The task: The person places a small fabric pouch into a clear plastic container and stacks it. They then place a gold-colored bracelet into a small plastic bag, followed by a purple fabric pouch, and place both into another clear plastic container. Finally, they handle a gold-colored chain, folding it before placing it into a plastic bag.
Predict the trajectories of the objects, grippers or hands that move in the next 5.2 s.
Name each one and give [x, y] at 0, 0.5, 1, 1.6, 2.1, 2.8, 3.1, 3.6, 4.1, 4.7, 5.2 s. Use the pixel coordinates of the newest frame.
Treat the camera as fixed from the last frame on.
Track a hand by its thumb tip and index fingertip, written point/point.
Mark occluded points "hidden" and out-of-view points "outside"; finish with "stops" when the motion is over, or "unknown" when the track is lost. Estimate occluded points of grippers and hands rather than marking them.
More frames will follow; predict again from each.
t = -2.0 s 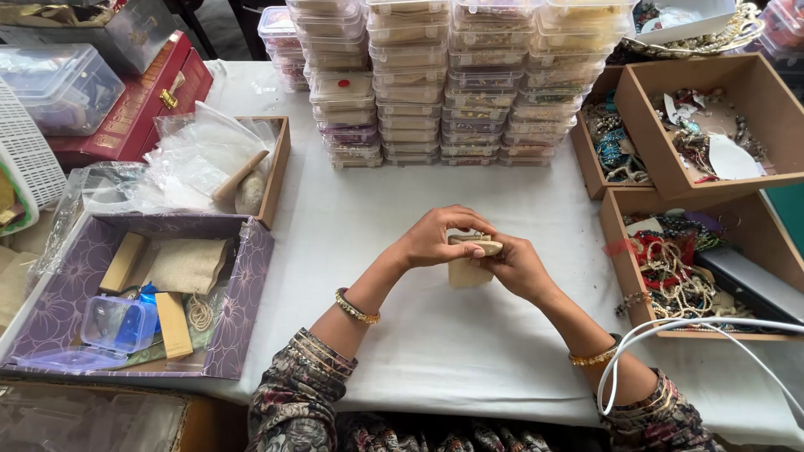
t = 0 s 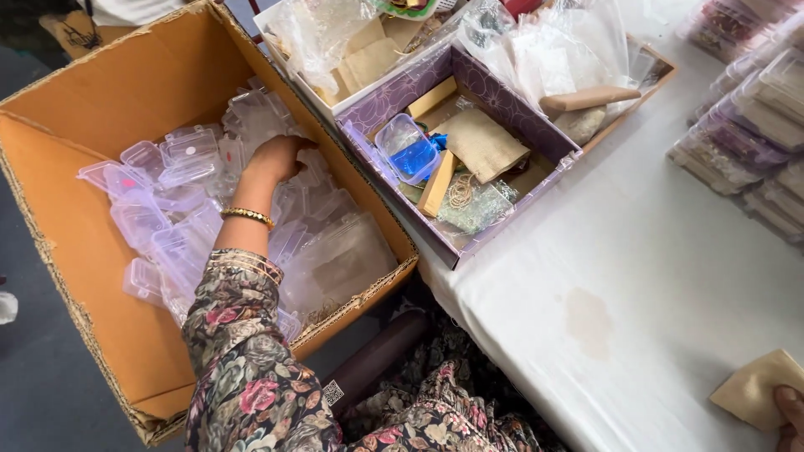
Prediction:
beige fabric pouch: hidden [753, 404] outside [796, 446] outside outside [792, 407] [746, 393] [770, 406] [759, 404] [763, 407]
clear hinged plastic container: hidden [310, 148] [779, 369] [793, 372] [791, 375] [782, 380] [774, 392] [791, 396] [782, 396] [774, 393] [776, 394]
left hand: [299, 166]/[314, 141] [450, 170]/[464, 143] [757, 346]/[760, 301] [738, 373]/[796, 333] [729, 377]/[794, 338] [768, 339]/[770, 334] [772, 357]/[780, 349] [770, 342]/outside [760, 379]/[791, 365] [741, 365]/[758, 375] [731, 364]/[765, 382]

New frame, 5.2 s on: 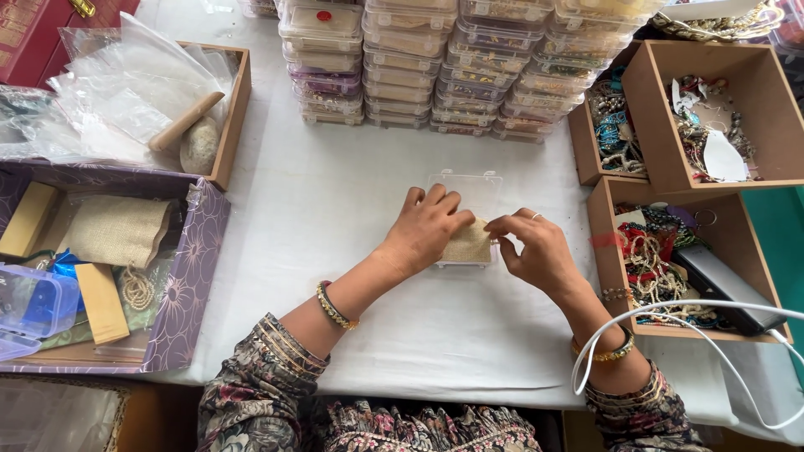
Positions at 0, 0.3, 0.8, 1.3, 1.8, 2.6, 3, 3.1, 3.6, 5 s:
beige fabric pouch: [467, 242] [468, 244] [470, 242] [457, 240] [460, 242] [460, 217] outside outside [315, 5] [315, 5]
clear hinged plastic container: [466, 229] [461, 228] [461, 228] [458, 229] [460, 242] [459, 216] outside outside [316, 2] [316, 2]
left hand: [442, 227]/[463, 222] [444, 233]/[457, 231] [451, 235]/[455, 232] [429, 188]/[439, 185] [447, 248]/[449, 228] [444, 233]/[449, 186] [318, 32]/outside [314, 27]/outside [409, 157]/[435, 121] [492, 254]/[503, 227]
right hand: [499, 235]/[488, 228] [510, 233]/[493, 234] [506, 240]/[489, 245] [500, 222]/[508, 192] [476, 266]/[474, 236] [480, 250]/[491, 197] [468, 256]/[463, 223] [468, 256]/[463, 224] [460, 259]/[455, 227] [513, 210]/[512, 194]

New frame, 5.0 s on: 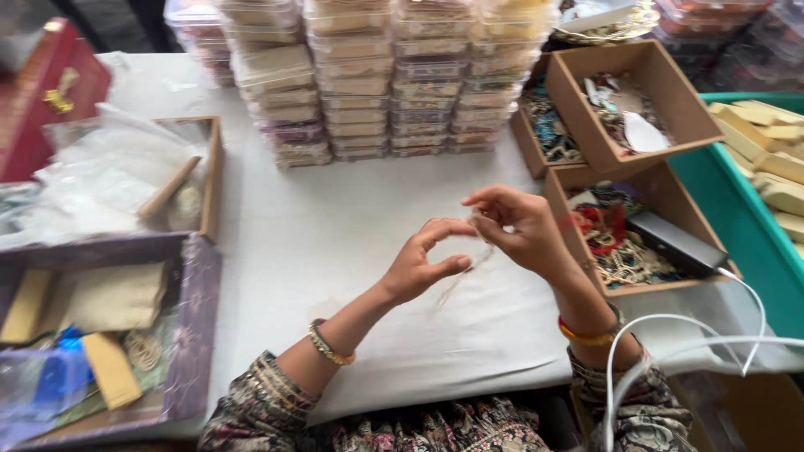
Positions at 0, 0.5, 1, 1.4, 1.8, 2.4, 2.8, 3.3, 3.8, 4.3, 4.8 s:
gold-colored chain: [467, 266] [449, 236] [433, 237] [408, 220] [431, 233] [427, 235] [424, 228] [422, 225] [418, 230] [435, 220] [431, 236]
left hand: [468, 257]/[473, 233] [405, 219]/[413, 227] [418, 224]/[429, 236] [404, 215]/[412, 200] [430, 246]/[435, 245] [425, 247]/[428, 245] [423, 239]/[416, 234] [421, 232]/[419, 229] [409, 225]/[409, 226] [385, 255]/[390, 217] outside
right hand: [478, 216]/[474, 202] [454, 210]/[454, 203] [437, 230]/[433, 224] [424, 254]/[424, 243] [437, 223]/[434, 212] [432, 240]/[423, 224] [433, 240]/[434, 236] [435, 237]/[427, 232] [435, 236]/[426, 242] [441, 223]/[433, 235] [434, 245]/[427, 252]

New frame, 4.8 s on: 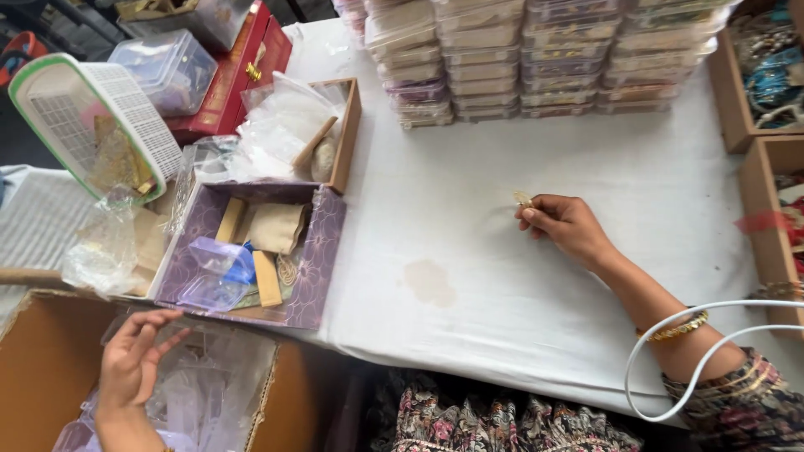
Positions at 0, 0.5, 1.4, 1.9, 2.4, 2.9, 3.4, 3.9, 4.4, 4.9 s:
gold-colored chain: [523, 201] [521, 201] [514, 204] [518, 195] [604, 136] [567, 152] [512, 191] [520, 202] [513, 197] [506, 191]
small clear plastic bag: hidden hidden [106, 334] [343, 159] [516, 176] [500, 176] [495, 173] [502, 174] stops
left hand: [153, 324]/[162, 324] [255, 372]/[234, 354] [103, 340]/[98, 351] [344, 184]/[320, 161] [504, 222]/[516, 213] [520, 220]/[517, 214] [497, 180]/[496, 183] [516, 191]/[511, 189] [517, 205]/[520, 197] [484, 172]/[492, 158]
right hand: [523, 211]/[516, 217] [524, 213]/[516, 218] [516, 215]/[509, 219] [521, 202]/[513, 207] [588, 151]/[583, 153] [555, 172]/[558, 173] [521, 207]/[522, 203] [532, 201]/[527, 195] [580, 185]/[555, 155] [545, 182]/[546, 179]

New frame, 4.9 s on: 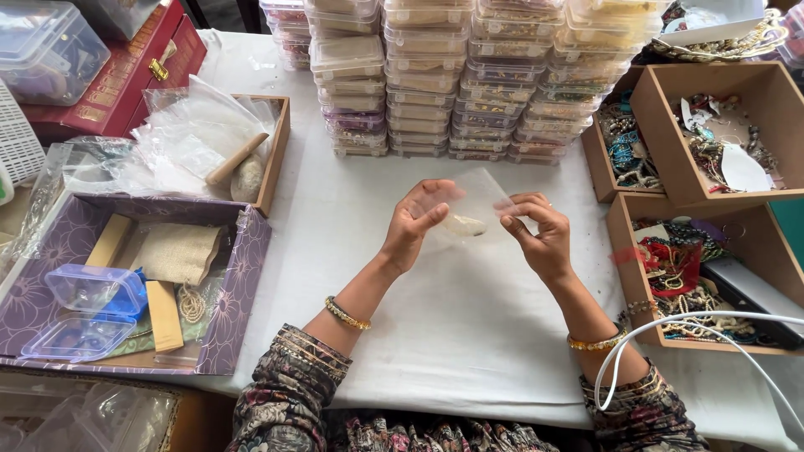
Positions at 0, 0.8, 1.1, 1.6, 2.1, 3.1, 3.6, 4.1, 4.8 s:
gold-colored chain: [465, 225] [473, 218] [488, 222] [485, 217] [483, 230] [450, 206] [454, 207] [449, 208] [445, 199]
small clear plastic bag: [467, 206] [468, 188] [472, 196] [466, 192] [468, 217] [432, 197] stops
left hand: [447, 206]/[453, 193] [422, 187]/[417, 176] [432, 194]/[428, 185] [438, 204]/[440, 186] [438, 199]/[438, 202] [430, 193]/[441, 191] [433, 197]/[445, 195] [434, 198]/[444, 195] [446, 198]/[450, 197]
right hand: [500, 218]/[500, 216] [497, 219]/[498, 211] [510, 208]/[528, 193] [505, 212]/[510, 198] [492, 223]/[499, 202] [483, 226]/[487, 220] [476, 229]/[477, 227] [473, 237]/[474, 235] [500, 229]/[508, 194]

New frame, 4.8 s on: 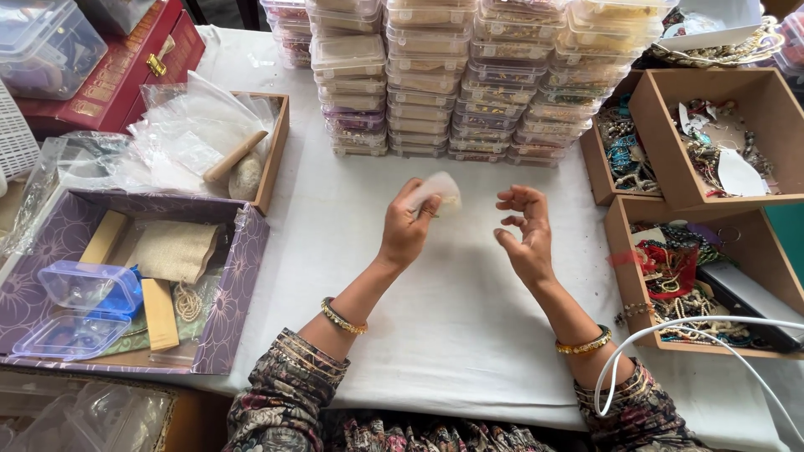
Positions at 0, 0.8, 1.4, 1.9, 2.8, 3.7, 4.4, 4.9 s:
gold-colored chain: [442, 201] [457, 248] [457, 246] [461, 245] [461, 239] [464, 237] [463, 234] [458, 226]
small clear plastic bag: [435, 196] [463, 218] [463, 214] [468, 215] [465, 216] [461, 234] [463, 231] [459, 225]
left hand: [443, 199]/[447, 199] [468, 225]/[448, 178] [453, 219]/[463, 212] [454, 221]/[461, 201] [454, 227]/[465, 207] [458, 222]/[462, 211] [453, 215]/[456, 215] [448, 209]/[449, 209]
right hand: [496, 231]/[505, 197] [475, 234]/[490, 217] [472, 234]/[480, 221] [474, 235]/[481, 214] [475, 228]/[483, 214] [467, 241]/[472, 237] [462, 237]/[460, 223] [466, 230]/[460, 216]

